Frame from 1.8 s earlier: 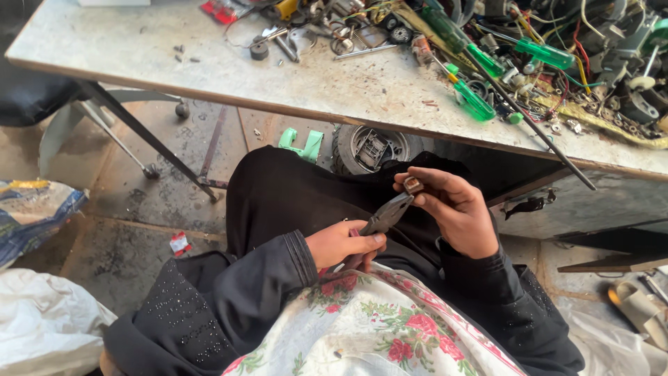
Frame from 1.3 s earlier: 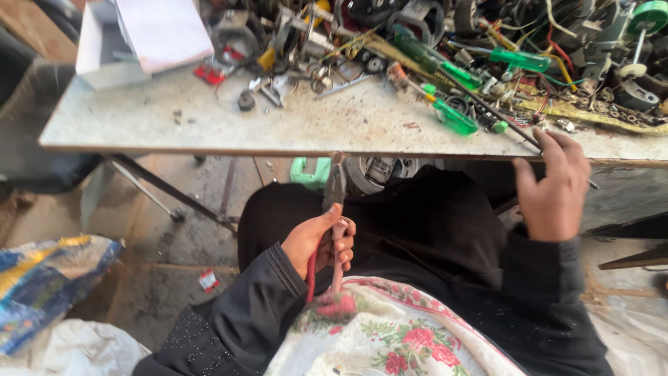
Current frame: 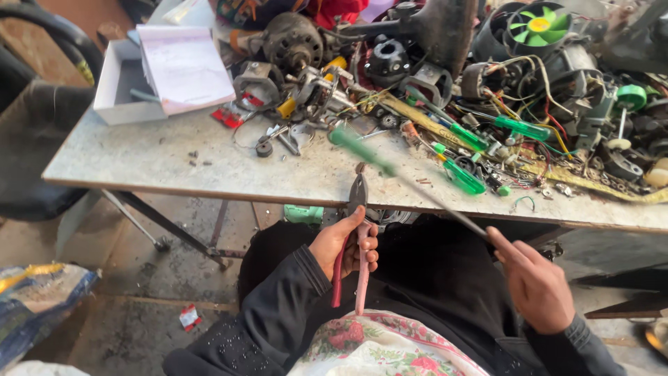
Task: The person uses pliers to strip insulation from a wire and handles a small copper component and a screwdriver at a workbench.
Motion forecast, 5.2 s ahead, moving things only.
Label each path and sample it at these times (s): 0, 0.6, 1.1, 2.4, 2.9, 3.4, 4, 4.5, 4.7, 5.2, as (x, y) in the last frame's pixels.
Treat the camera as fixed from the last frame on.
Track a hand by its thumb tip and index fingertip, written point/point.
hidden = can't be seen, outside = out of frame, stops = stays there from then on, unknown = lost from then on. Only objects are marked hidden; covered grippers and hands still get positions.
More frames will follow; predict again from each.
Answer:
red and pink handled pliers: (355, 228) (353, 232) (355, 236) (371, 249) (402, 286) (403, 312) (394, 315) stops
small copper coil component: (360, 168) (361, 178) (365, 181) (412, 207) (470, 248) (493, 276) (451, 265) (441, 259) (441, 262) (444, 265)
long screwdriver with dark green handle: (417, 191) (427, 193) (537, 145) (421, 164) stops
left hand: (359, 205)/(372, 233) (359, 214)/(370, 239) (361, 221)/(370, 247) (388, 254)/(374, 254) (423, 312)/(403, 267) (427, 336)/(414, 310) (408, 326)/(407, 309) (404, 328)/(400, 302) (404, 326)/(402, 301) (404, 332)/(401, 303)
right hand: (505, 259)/(491, 228) (516, 271)/(496, 238) (536, 271)/(539, 233) (436, 219)/(436, 193) (471, 258)/(471, 232) (507, 288)/(488, 260) (457, 275)/(447, 254) (452, 268)/(439, 245) (452, 268)/(440, 248) (453, 269)/(441, 252)

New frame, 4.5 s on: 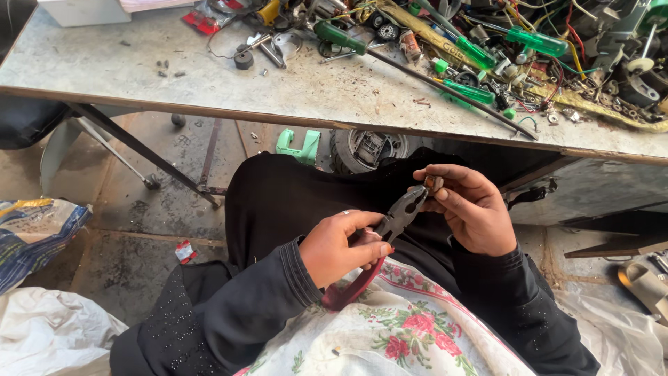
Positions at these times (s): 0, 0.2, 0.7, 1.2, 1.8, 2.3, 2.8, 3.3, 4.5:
red and pink handled pliers: (380, 237) (380, 236) (379, 239) (379, 251) (380, 257) (332, 190) (319, 153) (320, 146) (315, 158)
small copper coil component: (432, 183) (432, 187) (435, 189) (434, 197) (436, 209) (356, 125) (342, 99) (347, 96) (355, 111)
long screwdriver with dark green handle: (420, 76) (420, 76) (420, 76) (420, 76) (420, 76) (420, 76) (390, 62) (412, 87) (469, 100)
left hand: (387, 250)/(386, 226) (387, 247)/(388, 226) (387, 253)/(387, 229) (384, 281)/(403, 245) (399, 271)/(391, 284) (351, 193)/(350, 197) (341, 162)/(327, 170) (331, 147)/(319, 155) (314, 153)/(302, 149)
right hand: (443, 192)/(432, 168) (443, 192)/(432, 171) (444, 194)/(433, 176) (441, 205)/(433, 185) (439, 219)/(434, 199) (483, 138)/(497, 110) (454, 100)/(461, 88) (473, 160)/(473, 134) (482, 214)/(486, 183)

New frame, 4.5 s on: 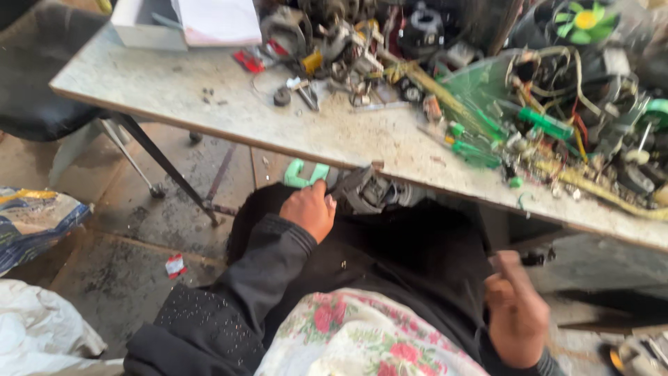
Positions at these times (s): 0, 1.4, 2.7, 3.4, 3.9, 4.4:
red and pink handled pliers: (332, 203) (351, 221) (374, 302) (367, 286) (366, 278) (373, 296)
small copper coil component: (377, 165) (383, 167) (446, 299) (452, 305) (448, 299) (441, 282)
long screwdriver with dark green handle: (488, 178) (452, 152) (460, 159) stops
left hand: (332, 198)/(321, 193) (359, 226)/(359, 242) (389, 314)/(391, 298) (358, 290)/(377, 268) (358, 283)/(374, 262) (397, 309)/(393, 300)
right hand: (489, 284)/(496, 254) (489, 185)/(481, 165) (483, 313)/(465, 290) (477, 309)/(461, 295) (492, 286)/(458, 287) (462, 307)/(450, 269)

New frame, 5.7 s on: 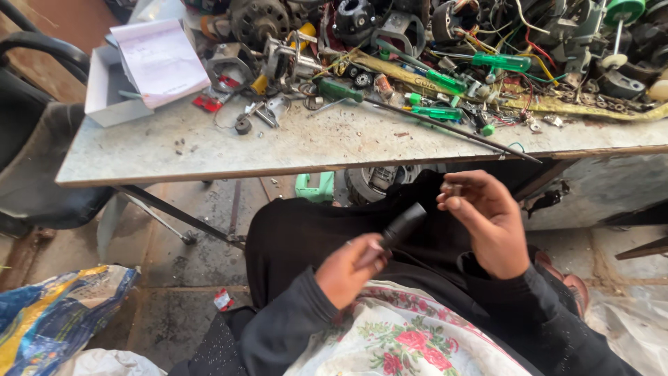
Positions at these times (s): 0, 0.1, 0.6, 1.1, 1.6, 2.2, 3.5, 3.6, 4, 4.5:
red and pink handled pliers: (378, 247) (354, 220) (313, 191) (354, 155) (449, 120) (414, 110) (397, 104) stops
small copper coil component: (453, 190) (459, 183) (377, 130) (377, 132) (377, 129) (362, 134) stops
small green screwdriver with yellow collar: (428, 112) (428, 112) (428, 112) (428, 112) (428, 112) (428, 112) (440, 116) (439, 114) (432, 112) (409, 109)
left hand: (384, 261)/(385, 242) (358, 240)/(354, 214) (307, 198)/(311, 179) (350, 171)/(353, 157) (382, 139)/(382, 114) (371, 140)/(361, 125) (376, 142)/(365, 126) (373, 141)/(370, 123) stops
right hand: (452, 200)/(450, 178) (457, 195)/(456, 173) (383, 133)/(381, 112) (370, 221)/(368, 157) (436, 168)/(455, 112) (422, 147)/(420, 115) (456, 113)/(471, 91) (457, 114)/(470, 87) (446, 114)/(458, 82) (419, 112)/(427, 76)

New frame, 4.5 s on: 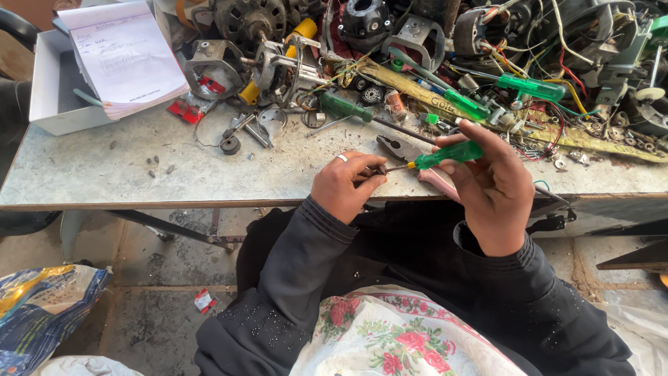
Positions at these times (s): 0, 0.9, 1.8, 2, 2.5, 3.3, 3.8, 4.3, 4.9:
red and pink handled pliers: (431, 169) (431, 169) (431, 169) (431, 169) (431, 169) (431, 169) (440, 174) (440, 171) (453, 129)
small green screwdriver with yellow collar: (436, 158) (423, 141) (423, 139) (422, 139) (422, 139) (404, 131) (393, 133) stops
left hand: (384, 178)/(384, 160) (385, 179)/(384, 161) (384, 177)/(383, 160) (384, 178)/(383, 161) (384, 179)/(384, 161) (391, 159)/(396, 141) stops
right hand: (449, 163)/(465, 125) (417, 159)/(440, 98) (416, 154)/(445, 90) (416, 152)/(442, 90) (415, 153)/(441, 90) (396, 143)/(410, 83) (443, 203)/(448, 161) (457, 212)/(466, 164) (499, 161)/(492, 85)

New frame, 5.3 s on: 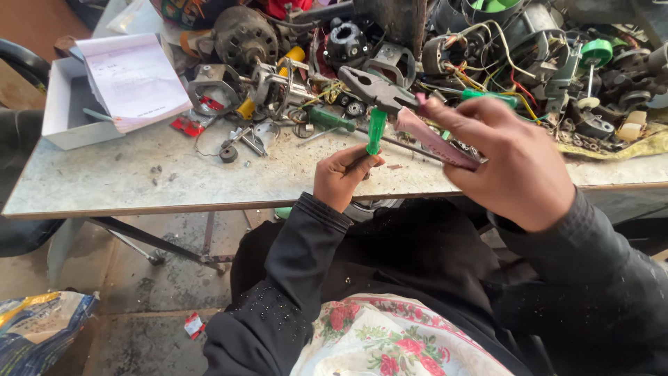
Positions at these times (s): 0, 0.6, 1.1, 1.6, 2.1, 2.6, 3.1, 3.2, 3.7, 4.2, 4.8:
red and pink handled pliers: (415, 113) (481, 83) (414, 124) (406, 151) (399, 158) stops
small copper coil component: (366, 175) (366, 175) (373, 176) (370, 171) (376, 181) (394, 224) (415, 229) (418, 233) (439, 237) (444, 252) (452, 261)
small green screwdriver with yellow collar: (375, 140) (376, 136) (368, 134) (354, 129) (343, 135) (370, 179) (443, 310) (427, 303) (341, 184) (351, 157) (371, 165)
left hand: (374, 160)/(377, 149) (374, 157)/(378, 147) (372, 154)/(377, 145) (363, 152)/(368, 144) (353, 158)/(361, 153) (376, 203)/(387, 198) (422, 280)/(433, 275) (422, 277)/(427, 269) (340, 203)/(352, 200) (330, 166)/(325, 158) (442, 264)/(441, 244)
right hand: (458, 149)/(442, 96) (478, 133)/(477, 74) (445, 162)/(427, 106) (411, 185)/(410, 142) (393, 204)/(389, 164) (401, 231)/(391, 215) (426, 230)/(416, 215) (427, 235)/(416, 216) (445, 242)/(432, 222) (453, 255)/(440, 232) (450, 262)/(449, 240)

